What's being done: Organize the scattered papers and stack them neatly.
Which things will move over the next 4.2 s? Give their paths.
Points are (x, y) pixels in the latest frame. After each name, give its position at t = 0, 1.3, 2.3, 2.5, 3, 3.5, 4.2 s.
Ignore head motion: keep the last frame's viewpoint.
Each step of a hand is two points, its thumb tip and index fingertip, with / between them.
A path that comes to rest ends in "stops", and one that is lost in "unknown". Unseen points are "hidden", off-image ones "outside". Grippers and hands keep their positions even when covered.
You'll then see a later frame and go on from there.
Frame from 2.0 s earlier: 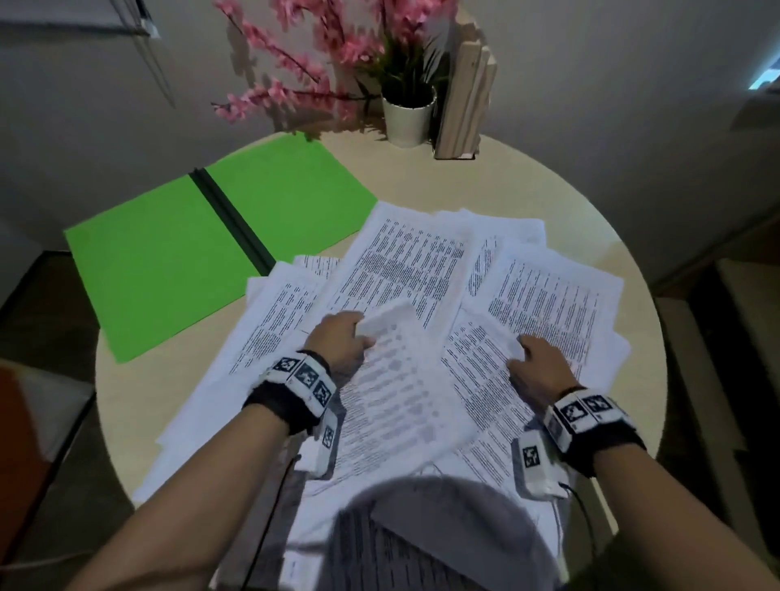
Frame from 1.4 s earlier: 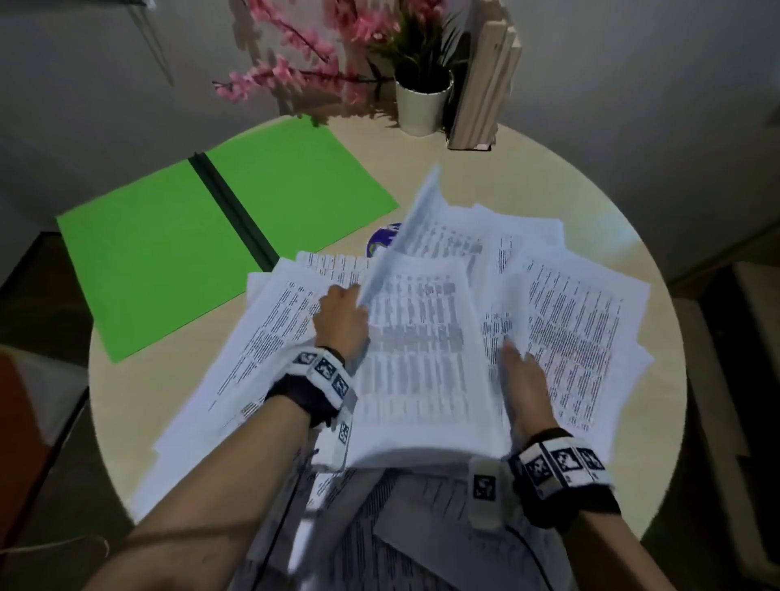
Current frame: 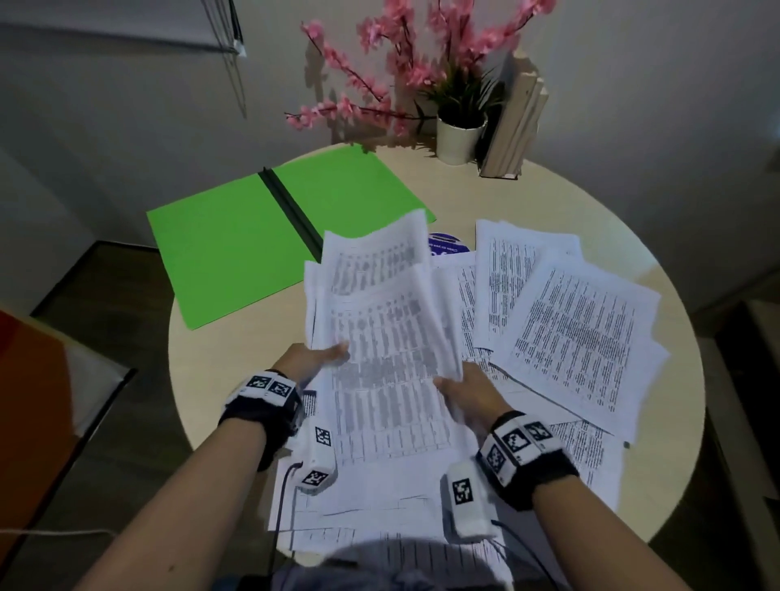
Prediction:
stack of printed white papers: (385, 353) (424, 274) (417, 291) (383, 270) (321, 365) (517, 335) (501, 321)
left hand: (351, 340)/(314, 356) (393, 244)/(370, 221) (368, 276)/(362, 292) (317, 245)/(314, 250) (249, 334)/(231, 328) (430, 325)/(401, 333) (425, 319)/(423, 328)
right hand: (436, 376)/(437, 384) (473, 276)/(499, 239) (468, 330)/(473, 303) (439, 335)/(448, 308) (407, 370)/(414, 344) (591, 361)/(650, 378) (535, 321)/(573, 308)

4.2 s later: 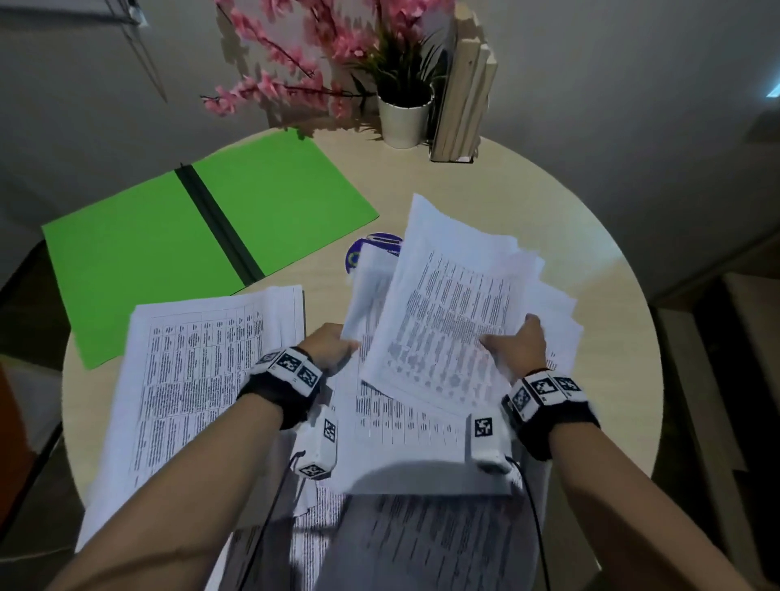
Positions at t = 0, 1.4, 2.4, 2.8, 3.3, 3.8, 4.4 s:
stack of printed white papers: (445, 335) (446, 404) (480, 337) (477, 325) (306, 240) (214, 421) (340, 446)
left hand: (358, 340)/(350, 354) (419, 378)/(394, 374) (422, 277)/(390, 226) (432, 307)/(418, 268) (214, 212)/(221, 212) (138, 405)/(110, 391) (307, 395)/(254, 342)
right hand: (480, 335)/(525, 315) (482, 403)/(499, 400) (558, 315)/(597, 288) (547, 318)/(575, 299) (413, 350)/(424, 336) (279, 462)/(307, 419) (380, 437)/(392, 422)

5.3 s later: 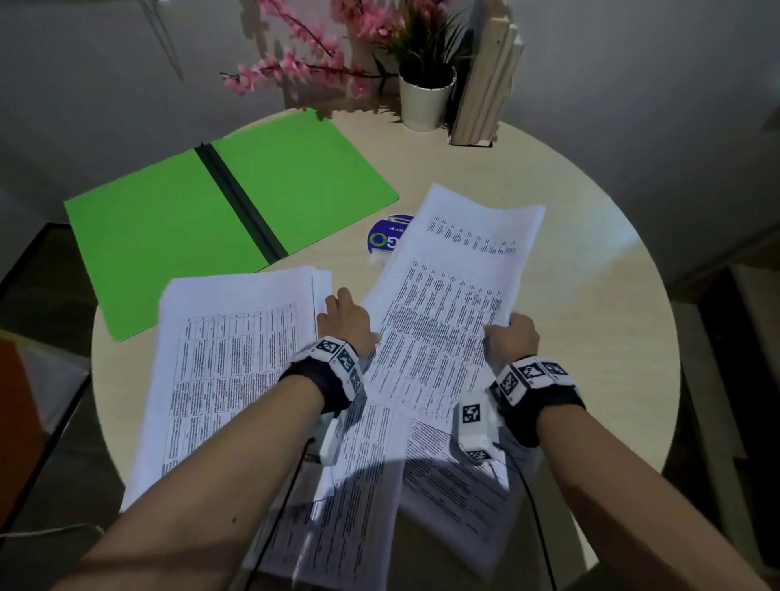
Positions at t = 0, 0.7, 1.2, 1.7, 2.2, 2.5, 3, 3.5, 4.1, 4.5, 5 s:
stack of printed white papers: (441, 317) (463, 363) (513, 335) (468, 388) (434, 373) (485, 259) (458, 333) (267, 346) (310, 311) (389, 321) (395, 284)
left hand: (380, 330)/(353, 323) (403, 290)/(395, 295) (407, 368)/(395, 348) (486, 287)/(471, 307) (433, 334)/(386, 326) (397, 253)/(405, 253) (425, 306)/(414, 280) (190, 277)/(199, 263) (225, 294)/(232, 271) (292, 223)/(264, 176) (321, 263)/(292, 215)
right hand: (490, 327)/(494, 337) (500, 376)/(491, 360) (610, 359)/(608, 353) (548, 379)/(545, 380) (498, 370)/(493, 352) (570, 298)/(579, 280) (518, 320)/(549, 289) (339, 374)/(345, 376) (383, 350)/(386, 329) (488, 309)/(572, 249) (482, 307)/(489, 275)

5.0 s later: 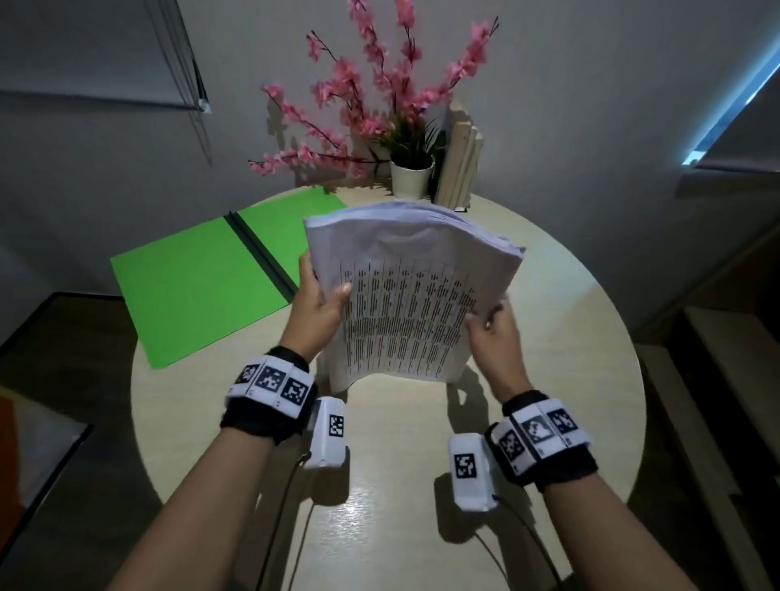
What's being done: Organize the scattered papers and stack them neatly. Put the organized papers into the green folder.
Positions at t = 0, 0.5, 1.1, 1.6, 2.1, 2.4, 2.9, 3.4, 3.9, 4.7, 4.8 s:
stack of printed white papers: (405, 295) (402, 291) (410, 253) (409, 267) (396, 271) (249, 236) (150, 285) (179, 284) (301, 297) (430, 297) (432, 318)
green folder with black spine: (244, 266) (244, 266) (244, 266) (244, 266) (244, 266) (244, 266) (287, 248) (309, 307) (306, 389) (338, 380) (346, 387)
left hand: (350, 279)/(327, 248) (370, 295)/(365, 280) (370, 243)/(359, 227) (367, 276)/(366, 276) (350, 292)/(351, 294) (208, 261)/(211, 272) (104, 311)/(110, 314) (142, 311)/(143, 314) (262, 311)/(261, 320) (335, 365)/(334, 364) (347, 371)/(349, 368)
right hand: (471, 310)/(474, 287) (448, 319)/(456, 298) (459, 271)/(469, 263) (446, 298)/(459, 293) (421, 316)/(425, 309) (357, 327)/(354, 308) (288, 294)/(295, 293) (323, 367)/(327, 370) (404, 315)/(397, 330) (485, 317)/(480, 319) (487, 338)/(481, 339)

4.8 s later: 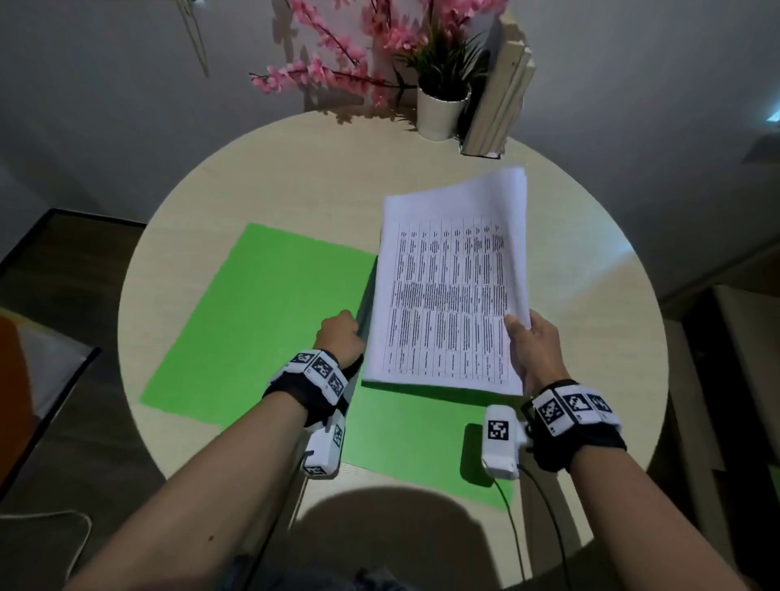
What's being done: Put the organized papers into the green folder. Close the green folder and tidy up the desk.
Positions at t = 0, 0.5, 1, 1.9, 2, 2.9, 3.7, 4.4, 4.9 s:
stack of printed white papers: (448, 286) (436, 349) (438, 351) (443, 355) (443, 355) hidden hidden hidden hidden
green folder with black spine: (347, 353) (356, 357) (355, 356) (359, 371) (355, 380) (439, 351) (435, 255) (418, 231) (413, 201)
left hand: (350, 336)/(353, 333) (361, 323)/(361, 327) (352, 355)/(325, 324) (189, 426)/(152, 456) (164, 402)/(158, 425) (387, 356)/(352, 342) (360, 270)/(348, 238) (359, 237)/(339, 228) (350, 247)/(347, 233)
right hand: (509, 315)/(502, 315) (496, 371)/(489, 376) (458, 378)/(484, 328) (359, 415)/(358, 372) (358, 418)/(357, 376) (508, 400)/(521, 384) (502, 324)/(522, 283) (477, 279)/(474, 273) (467, 278)/(459, 270)

